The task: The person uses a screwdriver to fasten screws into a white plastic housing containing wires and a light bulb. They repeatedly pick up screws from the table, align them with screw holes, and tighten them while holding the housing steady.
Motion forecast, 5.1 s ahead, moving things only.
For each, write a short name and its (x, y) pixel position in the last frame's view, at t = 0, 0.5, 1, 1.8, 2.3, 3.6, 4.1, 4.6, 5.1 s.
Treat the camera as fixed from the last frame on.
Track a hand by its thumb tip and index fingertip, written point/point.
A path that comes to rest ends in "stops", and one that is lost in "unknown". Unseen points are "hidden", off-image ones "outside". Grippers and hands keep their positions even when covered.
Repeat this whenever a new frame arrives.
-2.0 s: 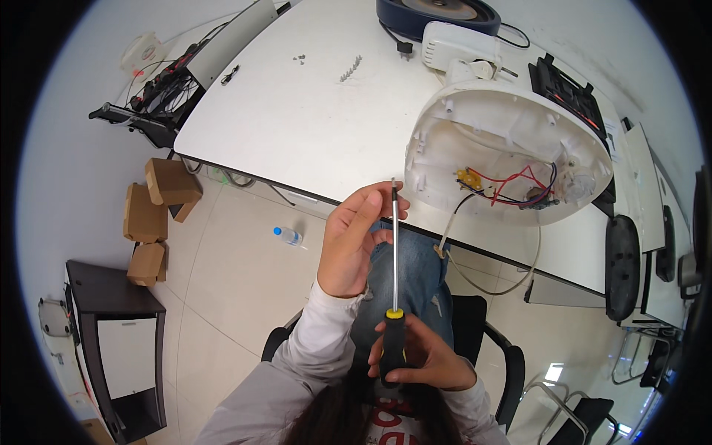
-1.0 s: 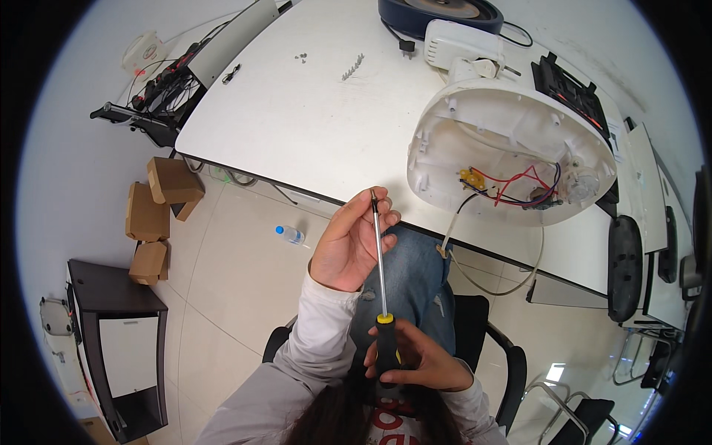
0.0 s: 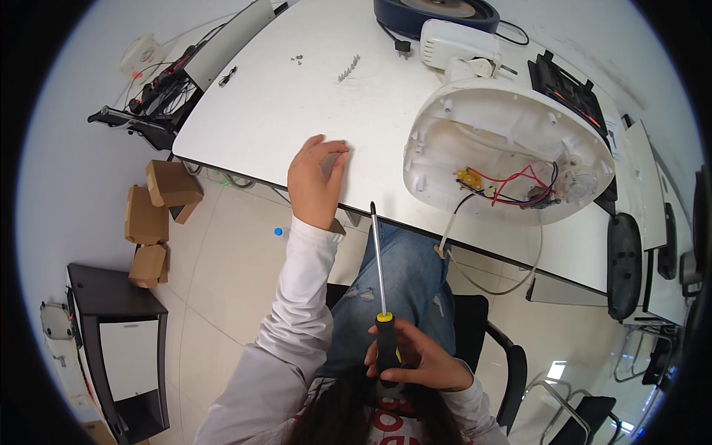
black and yellow screwdriver: (385, 317) (393, 311) (445, 296) (425, 301) (429, 298) (512, 307) (519, 301) stops
right hand: (384, 376)/(372, 330) (388, 372)/(379, 324) (426, 351)/(429, 302) (424, 346)/(414, 313) (424, 345)/(416, 311) (497, 355)/(486, 308) (504, 350)/(496, 303) (508, 348)/(498, 302) (510, 350)/(500, 305)

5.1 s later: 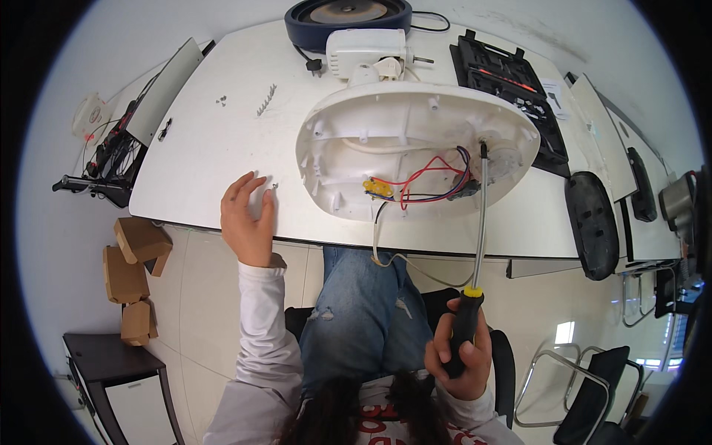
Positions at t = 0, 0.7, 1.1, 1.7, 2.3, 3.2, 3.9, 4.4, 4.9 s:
black and yellow screwdriver: (473, 293) (494, 297) (531, 289) (554, 279) (578, 264) (574, 250) (572, 246) (569, 246) (581, 239)
white plastic fan housing with wires: (415, 149) (422, 148) (422, 151) (426, 150) (459, 140) stops
left hand: (264, 193)/(261, 180) (460, 142)/(485, 95) (458, 135)/(487, 95) (459, 132)/(489, 92) (562, 273)/(569, 278) (572, 253)/(587, 260) (583, 272)/(588, 256) (577, 263)/(583, 237) (578, 248)/(584, 223)
right hand: (467, 345)/(449, 301) (497, 353)/(475, 306) (537, 341)/(541, 304) (557, 329)/(571, 300) (583, 323)/(593, 284) (551, 352)/(613, 315) (561, 350)/(600, 302) (564, 346)/(577, 316) (577, 335)/(572, 322)

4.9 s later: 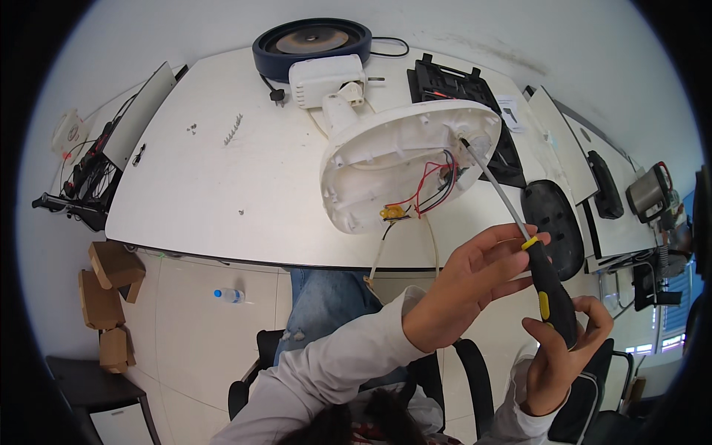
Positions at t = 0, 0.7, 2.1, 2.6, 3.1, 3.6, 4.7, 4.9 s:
black and yellow screwdriver: (531, 243) (533, 246) (515, 256) (510, 261) stops
left hand: (523, 251)/(532, 228) (525, 242)/(534, 217) (509, 221)/(530, 218) (506, 227)/(528, 223) stops
right hand: (541, 334)/(531, 321) (544, 319)/(558, 293) (504, 324)/(524, 297) (500, 326)/(519, 301) (499, 327)/(515, 300) stops

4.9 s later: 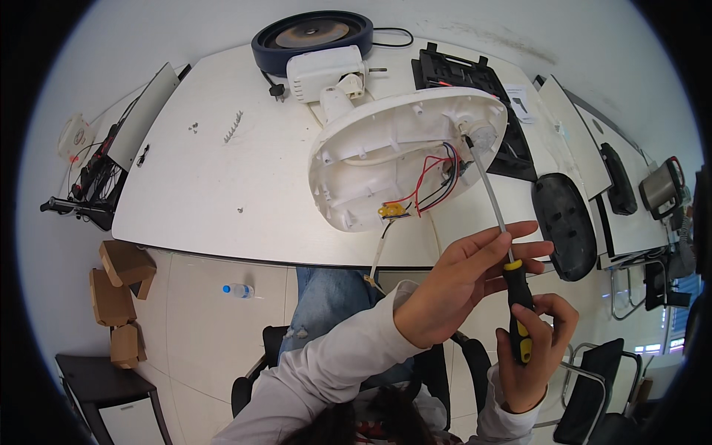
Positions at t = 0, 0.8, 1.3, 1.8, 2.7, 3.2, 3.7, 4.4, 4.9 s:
black and yellow screwdriver: (513, 266) (506, 270) (504, 302) (444, 324) (431, 267) (393, 256) (415, 257) (374, 264) (378, 264)
small silver screw: hidden (459, 143) (454, 163) (339, 199) (357, 333) (364, 342) (360, 350) (354, 355) (355, 364)
left hand: (507, 227)/(533, 226) (454, 181)/(476, 171) (436, 175)/(451, 158) (326, 207)/(347, 170) (352, 346)/(363, 313) (363, 345)/(350, 328) (354, 354)/(343, 339) (350, 359)/(336, 343) (353, 370)/(342, 347)
right hand: (499, 333)/(516, 309) (496, 332)/(509, 310) (489, 357)/(505, 341) (443, 378)/(457, 357) (360, 330)/(371, 323) (356, 339)/(362, 328) (353, 344)/(367, 336) (341, 361)/(354, 348) (335, 372)/(356, 352)

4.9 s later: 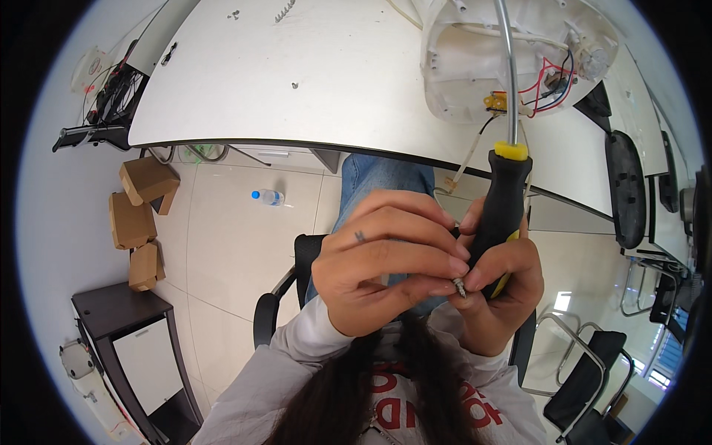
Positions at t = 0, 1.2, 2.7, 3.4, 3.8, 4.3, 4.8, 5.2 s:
black and yellow screwdriver: (511, 152) (544, 159) (578, 169) (597, 175) (613, 179) (609, 183) (529, 175) (540, 169)
small silver screw: (459, 286) (461, 261) (473, 269) (478, 269) (469, 261) (444, 226) (453, 238) (459, 225)
left hand: (459, 295)/(444, 261) (463, 286)/(449, 236) (474, 275)/(461, 248) (475, 273)/(465, 250) (464, 261)/(458, 244) (438, 232)/(434, 216) (453, 249)/(445, 226) (452, 238)/(454, 211)
right hand: (427, 296)/(463, 270) (446, 251)/(465, 248) (487, 241)/(495, 238) (508, 239)/(516, 233) (530, 238)/(543, 230) (527, 230)/(534, 225) (456, 234)/(466, 222) (455, 228)/(467, 222)

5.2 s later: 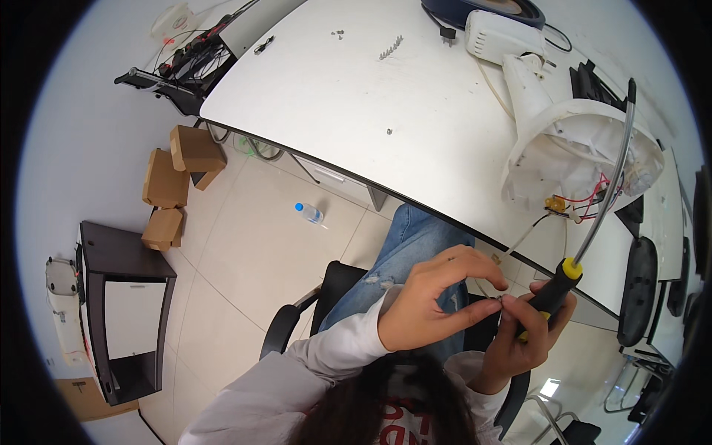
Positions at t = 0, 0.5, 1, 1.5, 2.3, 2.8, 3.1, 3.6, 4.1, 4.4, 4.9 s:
black and yellow screwdriver: (572, 268) (558, 256) (610, 274) (621, 287) (629, 293) (621, 316) (622, 330) (625, 324) (625, 324) (625, 323) (623, 317)
white plastic fan housing with wires: (582, 162) (582, 162) (582, 162) (582, 162) (574, 158) (562, 134) stops
small silver screw: (500, 298) (495, 296) (394, 138) (388, 138) (404, 141) stops
left hand: (490, 307)/(499, 287) (490, 305)/(496, 289) (392, 146)/(385, 140) (389, 146)/(380, 139) (497, 173)/(498, 170) (474, 151)/(476, 140) stops
right hand: (494, 299)/(506, 297) (495, 295)/(504, 289) (552, 302)/(560, 304) (567, 309)/(575, 310) (601, 323)/(623, 319) (610, 358)/(631, 365) (614, 380)/(626, 388) (607, 378)/(616, 392) (607, 377)/(615, 394) (608, 375)/(616, 393) (605, 371)/(615, 390)

